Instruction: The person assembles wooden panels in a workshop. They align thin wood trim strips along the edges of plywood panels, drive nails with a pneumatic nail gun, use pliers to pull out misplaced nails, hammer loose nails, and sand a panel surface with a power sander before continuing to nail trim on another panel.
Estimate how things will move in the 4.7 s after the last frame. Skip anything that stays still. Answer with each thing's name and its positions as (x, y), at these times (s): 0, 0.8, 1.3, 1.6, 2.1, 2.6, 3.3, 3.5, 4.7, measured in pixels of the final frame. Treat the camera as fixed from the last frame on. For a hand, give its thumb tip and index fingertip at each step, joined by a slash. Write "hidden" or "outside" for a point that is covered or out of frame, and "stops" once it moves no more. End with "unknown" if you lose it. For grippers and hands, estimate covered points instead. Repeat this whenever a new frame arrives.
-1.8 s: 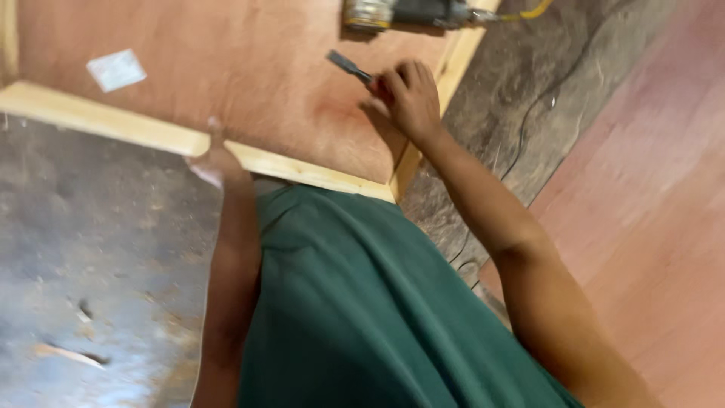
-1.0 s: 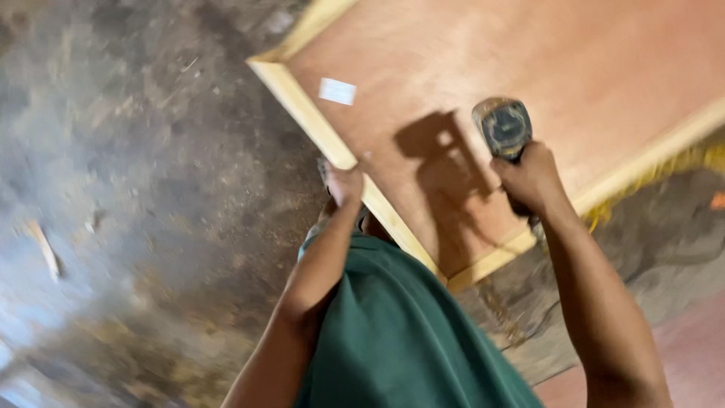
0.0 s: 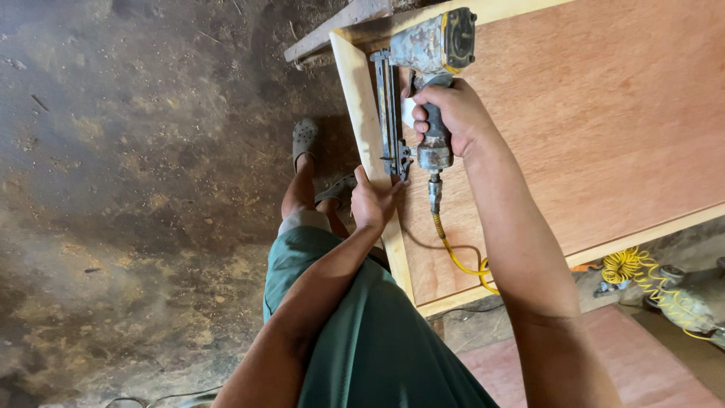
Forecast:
pneumatic nail gun: (425, 77) (422, 91) (427, 107) (433, 118) (445, 178) (425, 144) (426, 162) (430, 176) (440, 254)
yellow coiled air hose: (464, 267) (464, 277) (466, 286) (468, 292) (474, 325) (460, 307) (457, 317) (461, 327) (510, 330)
left hand: (408, 182)/(370, 172) (393, 185)/(365, 169) (388, 179)/(363, 165) (390, 183)/(361, 164) (390, 208)/(364, 191) (399, 179)/(383, 163) (400, 193)/(363, 169) (405, 206)/(367, 182) (413, 271)/(380, 247)
right hand: (416, 97)/(408, 96) (415, 112)/(410, 111) (420, 128)/(414, 128) (426, 137)/(420, 135) (436, 195)/(429, 188) (417, 165)/(412, 163) (419, 182)/(415, 180) (425, 197)/(420, 196) (435, 276)/(430, 273)

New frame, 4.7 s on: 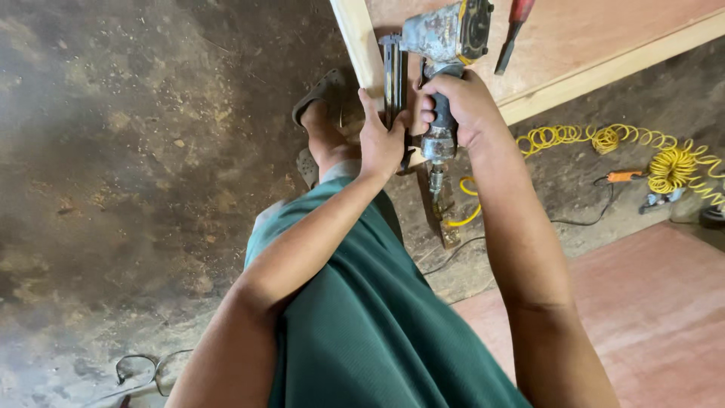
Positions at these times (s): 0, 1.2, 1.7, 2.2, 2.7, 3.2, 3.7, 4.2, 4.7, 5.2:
pneumatic nail gun: (433, 66) (451, 148) (454, 159) (459, 165) (439, 96) outside outside (430, 15) outside outside
yellow coiled air hose: (544, 137) (541, 163) (541, 172) (539, 166) (549, 132) (460, 67) (461, 62) (555, 96) (683, 155) outside
left hand: (403, 117)/(356, 90) (420, 183)/(378, 149) (422, 194)/(381, 155) (426, 197)/(386, 159) (409, 138)/(365, 107) outside outside (322, 23)/(313, 12) outside outside
right hand: (427, 87)/(421, 88) (442, 168)/(436, 164) (446, 180)/(439, 176) (450, 185)/(448, 183) (427, 119)/(426, 117) outside outside (418, 30)/(418, 22) outside/(707, 258) (717, 72)/outside

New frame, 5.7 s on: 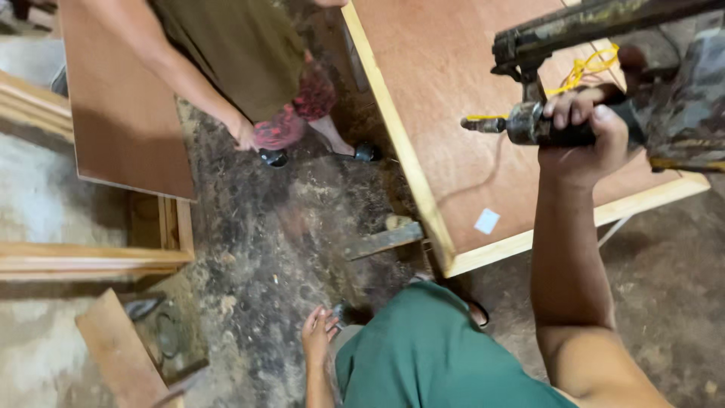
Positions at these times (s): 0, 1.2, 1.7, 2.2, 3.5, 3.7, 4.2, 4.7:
pneumatic nail gun: (640, 96) (335, 43) outside outside outside outside outside outside
yellow coiled air hose: (587, 68) (432, 27) outside outside outside outside outside outside
left hand: (322, 308)/(322, 299) (291, 90)/(292, 114) (318, 4)/(329, 8) outside outside outside outside outside
right hand: (604, 115)/(588, 117) (323, 55)/(330, 49) outside outside outside outside outside outside

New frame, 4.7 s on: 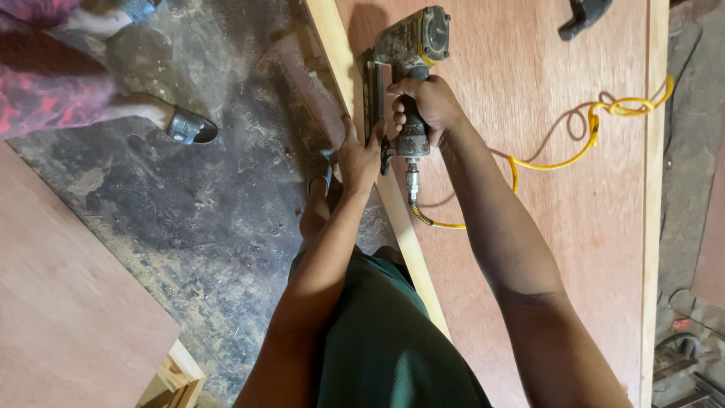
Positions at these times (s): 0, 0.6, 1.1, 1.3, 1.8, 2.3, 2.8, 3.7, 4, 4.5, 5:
pneumatic nail gun: (406, 70) (426, 137) (439, 178) (443, 192) (453, 224) (465, 266) (475, 300) (485, 346) (490, 364) (500, 391) (504, 406)
yellow coiled air hose: (589, 136) (590, 176) (580, 208) (572, 222) (558, 263) (548, 297) (550, 330) (561, 372) (560, 386) outside outside
left hand: (384, 122)/(346, 116) (402, 183)/(369, 171) (411, 216)/(379, 199) (418, 226)/(385, 211) (430, 254)/(397, 238) (442, 294)/(411, 275) (451, 325)/(421, 304) (463, 363)/(436, 345) (469, 380)/(442, 360) (478, 405)/(452, 382) outside/(456, 394)
right hand: (396, 88)/(394, 93) (417, 157)/(416, 160) (431, 199)/(427, 200) (437, 214)/(432, 214) (445, 246)/(442, 246) (459, 290)/(456, 288) (470, 324)/(466, 321) (483, 373)/(481, 370) (487, 387)/(489, 388) outside outside

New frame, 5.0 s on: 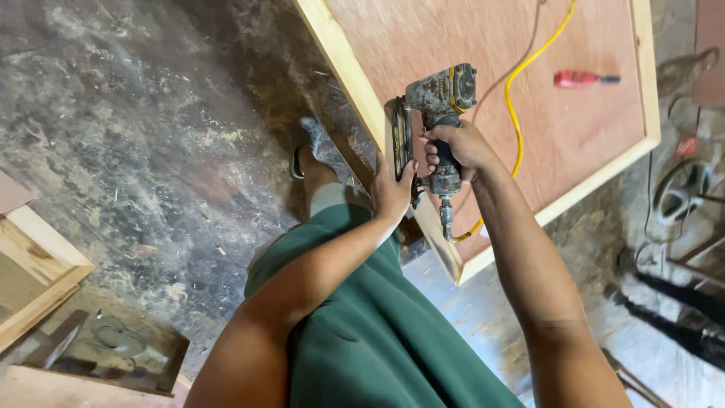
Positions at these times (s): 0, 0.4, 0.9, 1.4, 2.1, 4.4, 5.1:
pneumatic nail gun: (435, 116) (450, 149) (463, 191) (477, 223) (483, 249) (482, 272) (380, 165)
yellow coiled air hose: (512, 77) (518, 124) (529, 198) (540, 230) (539, 261) (543, 283) (583, 138)
left hand: (413, 163)/(378, 150) (427, 193)/(394, 176) (443, 227)/(410, 210) (454, 261)/(426, 236) (461, 280)/(436, 260) (170, 282)/(172, 272) (234, 173)/(219, 149)
right hand: (427, 134)/(429, 139) (443, 169)/(444, 173) (460, 209)/(458, 212) (474, 239)/(473, 241) (480, 265)/(482, 268) (479, 276)/(479, 276) (378, 193)/(376, 162)

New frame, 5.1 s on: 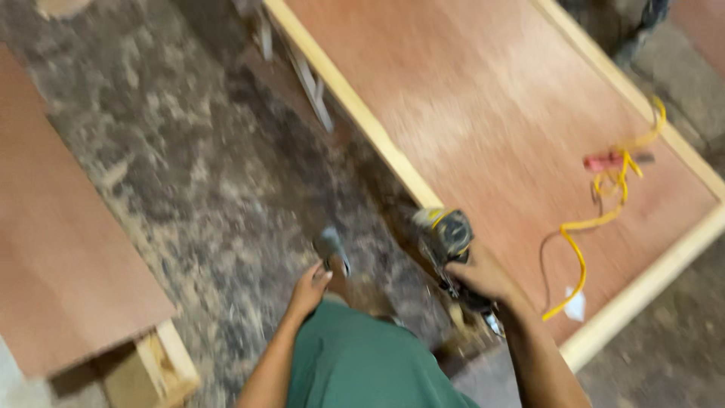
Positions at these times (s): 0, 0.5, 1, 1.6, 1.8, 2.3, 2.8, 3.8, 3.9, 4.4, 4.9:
pneumatic nail gun: (446, 245) (319, 78) outside outside outside outside outside outside outside outside outside
yellow coiled air hose: (612, 198) (484, 48) outside outside outside outside outside outside outside stops
left hand: (334, 269)/(324, 252) (275, 165)/(274, 152) (245, 51)/(248, 43) outside outside outside outside outside outside outside outside
right hand: (448, 267)/(443, 244) (336, 103)/(329, 60) outside outside outside outside outside outside outside outside outside

